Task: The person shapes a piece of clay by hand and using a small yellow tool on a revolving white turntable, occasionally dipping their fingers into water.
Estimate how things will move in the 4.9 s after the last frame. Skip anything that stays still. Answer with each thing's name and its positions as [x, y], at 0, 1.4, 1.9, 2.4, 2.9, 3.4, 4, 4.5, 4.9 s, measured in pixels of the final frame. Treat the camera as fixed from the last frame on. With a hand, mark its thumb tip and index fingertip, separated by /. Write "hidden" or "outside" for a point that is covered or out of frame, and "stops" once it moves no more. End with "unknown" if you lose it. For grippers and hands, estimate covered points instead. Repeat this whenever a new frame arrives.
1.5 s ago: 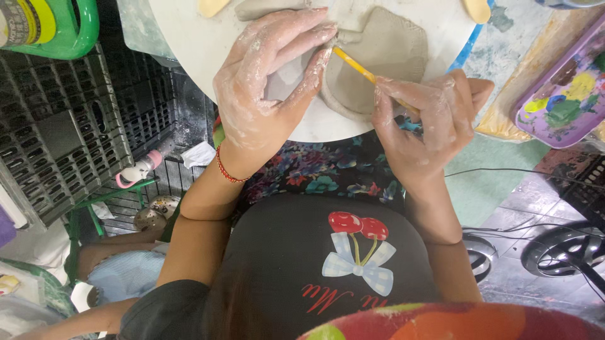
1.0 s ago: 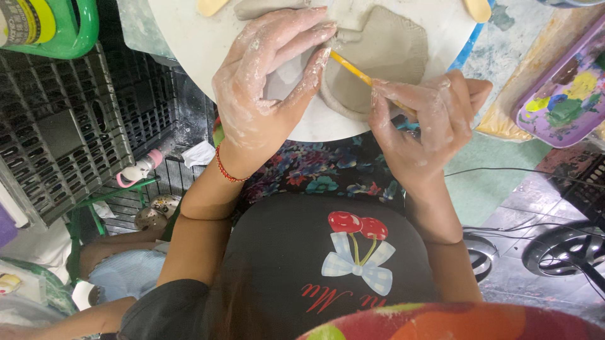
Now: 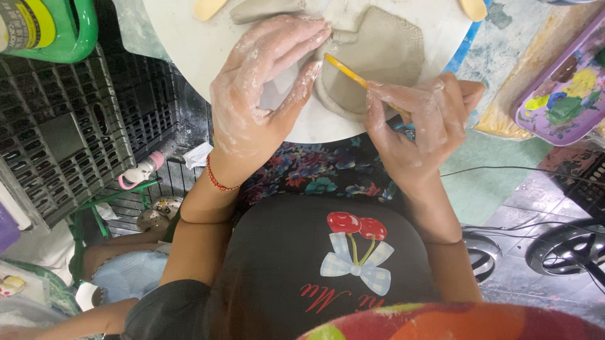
flat grey clay dish: [370, 62] [342, 81] [328, 82] [308, 88] [310, 87] [298, 82] [300, 77] [290, 82] [290, 78]
thin yellow paintbrush: [365, 84] [389, 80] [579, 33] [602, 28] [425, 86] [356, 94] [356, 117] [342, 164] [342, 175]
left hand: [317, 68]/[316, 26] [295, 65]/[293, 44] [281, 63]/[289, 40] [261, 46]/[265, 31] [270, 80]/[268, 39] [257, 81]/[249, 46] [230, 68]/[228, 19] [229, 61]/[228, 18] [234, 72]/[225, 21]
right hand: [371, 92]/[375, 90] [409, 88]/[414, 92] [576, 34]/[580, 28] [598, 48]/[585, 47] [437, 100]/[452, 95] [369, 98]/[375, 104] [311, 124]/[352, 93] [301, 119]/[334, 125] [307, 116]/[332, 131]

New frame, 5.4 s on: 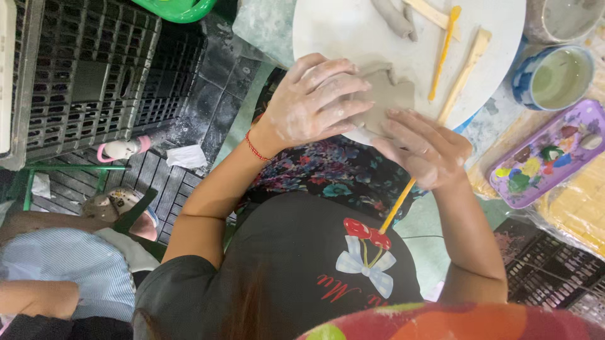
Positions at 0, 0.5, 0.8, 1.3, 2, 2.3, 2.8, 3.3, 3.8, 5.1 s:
flat grey clay dish: [380, 102] [387, 101] [408, 117] [518, 182] [454, 148] [410, 128] [411, 123] [411, 123] [411, 123] [420, 131]
thin yellow paintbrush: [403, 196] [484, 194] [456, 228] outside [536, 192] [482, 154] [460, 119] [444, 104] [440, 95] [468, 98]
thin short clay coil: [409, 23] [409, 23] [409, 23] [409, 23] [409, 23] [409, 23] [409, 23] [409, 23] [409, 23] [427, 139]
thick clay coil: [391, 16] [391, 16] [391, 16] [391, 16] [391, 16] [391, 16] [391, 16] [397, 42] [391, 27] [402, 27]
left hand: [347, 125]/[372, 100] [314, 89]/[346, 51] [392, 50]/[459, 31] [526, 130]/[599, 88] [443, 107]/[486, 62] [383, 102]/[400, 52] [379, 108]/[396, 71] [385, 56]/[399, 38] [379, 43]/[396, 19] [401, 148]/[432, 125]
right hand: [380, 133]/[404, 148] [416, 111]/[444, 141] [394, 182]/[446, 169] [602, 236]/outside [535, 201]/[551, 211] [484, 171]/[493, 175] [457, 132]/[468, 131] [435, 116]/[444, 116] [429, 103]/[442, 91] [419, 144]/[437, 138]

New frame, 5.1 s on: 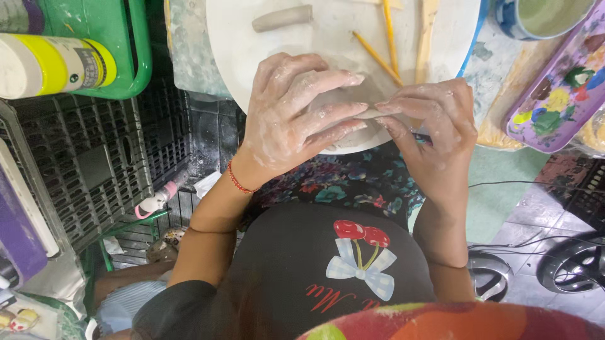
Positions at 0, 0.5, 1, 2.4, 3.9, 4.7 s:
flat grey clay dish: [346, 115] [350, 108] [352, 106] [357, 102] stops
thin short clay coil: [378, 111] [355, 147] [382, 135] [366, 142] [380, 132] [386, 125]
left hand: [352, 130]/[365, 101] [337, 155]/[360, 117] [338, 149]/[350, 114] [340, 148]/[355, 114] [342, 142]/[354, 119] [338, 143]/[340, 137]
right hand: [377, 118]/[389, 107] [361, 155]/[372, 144] [383, 141]/[397, 135] [371, 149]/[383, 140] [380, 142]/[395, 133] [384, 133]/[397, 127]

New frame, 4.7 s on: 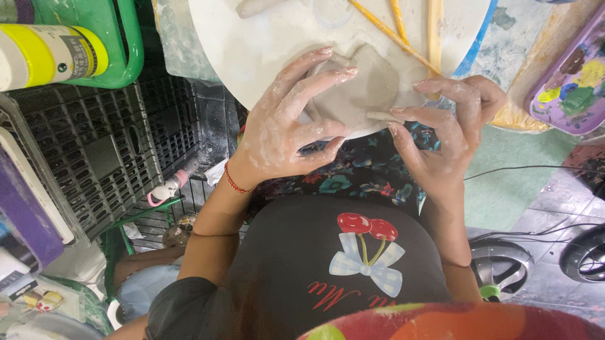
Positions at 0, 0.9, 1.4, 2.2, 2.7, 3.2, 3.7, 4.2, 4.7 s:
thin short clay coil: [385, 116] [361, 130] [359, 129] [357, 128] [357, 128] [385, 117] [417, 136] [400, 79] [417, 68]
round white turntable: [338, 24] [338, 24] [338, 24] [338, 24] [338, 24] [338, 24] [338, 24] [326, 30] [317, 40]
left hand: [338, 134]/[338, 128] [336, 134]/[348, 96] [339, 134]/[350, 93] [343, 132]/[350, 93] [343, 132]/[349, 98] [340, 130]/[349, 99] [342, 131]/[352, 100] [361, 130]/[358, 112] [360, 131]/[364, 103]
right hand: [388, 123]/[401, 116] [367, 138]/[379, 125] [366, 137]/[377, 123] [362, 135]/[373, 124] [363, 136]/[375, 122] [388, 122]/[405, 112] [434, 132]/[431, 124] [408, 86]/[422, 81] [413, 73]/[426, 67]

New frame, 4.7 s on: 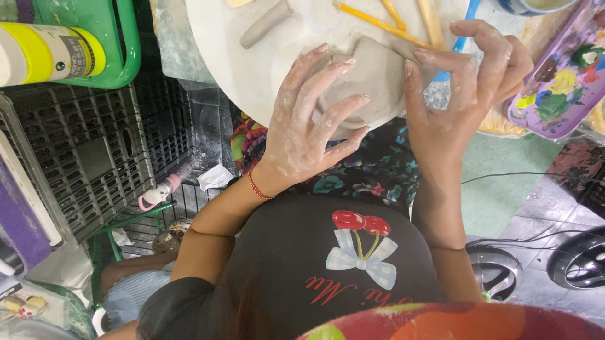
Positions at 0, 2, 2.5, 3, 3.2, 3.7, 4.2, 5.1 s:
flat grey clay dish: [367, 81] [365, 84] [366, 84] [367, 86] [364, 90] [361, 102] [371, 72] [368, 53]
pointed wooden modeling knife: [238, 2] hidden hidden [479, 174] [496, 136] [472, 124] [486, 94] [489, 79]
left hand: [358, 126]/[363, 95] [360, 130]/[369, 81] [361, 131]/[372, 79] [360, 132]/[372, 79] [359, 133]/[368, 77] [356, 138]/[361, 67] [363, 120]/[371, 30] [375, 103]/[377, 9]
right hand: [409, 70]/[421, 64] outside [410, 130]/[411, 123] [458, 154]/[454, 133] [447, 139]/[435, 128] [421, 109]/[413, 106] [419, 81]/[410, 78] [419, 78]/[425, 65]

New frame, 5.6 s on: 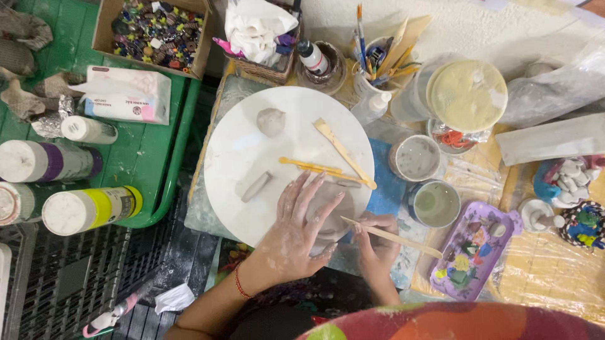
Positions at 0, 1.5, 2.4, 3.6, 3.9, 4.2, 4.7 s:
flat grey clay dish: [331, 212] [329, 182] [328, 185] [313, 218] stops
pointed wooden modeling knife: [392, 237] [370, 252] [365, 255] [378, 270] [371, 261] [369, 257] [367, 254]
left hand: [332, 248]/[339, 192] [334, 220]/[344, 182] [331, 219]/[340, 184] [303, 249]/[313, 203] stops
right hand: [360, 225]/[368, 224] [353, 232]/[355, 231] [349, 229]/[352, 231] [353, 253]/[362, 253] [348, 248]/[356, 250] [344, 244]/[351, 248] [342, 242]/[348, 246]

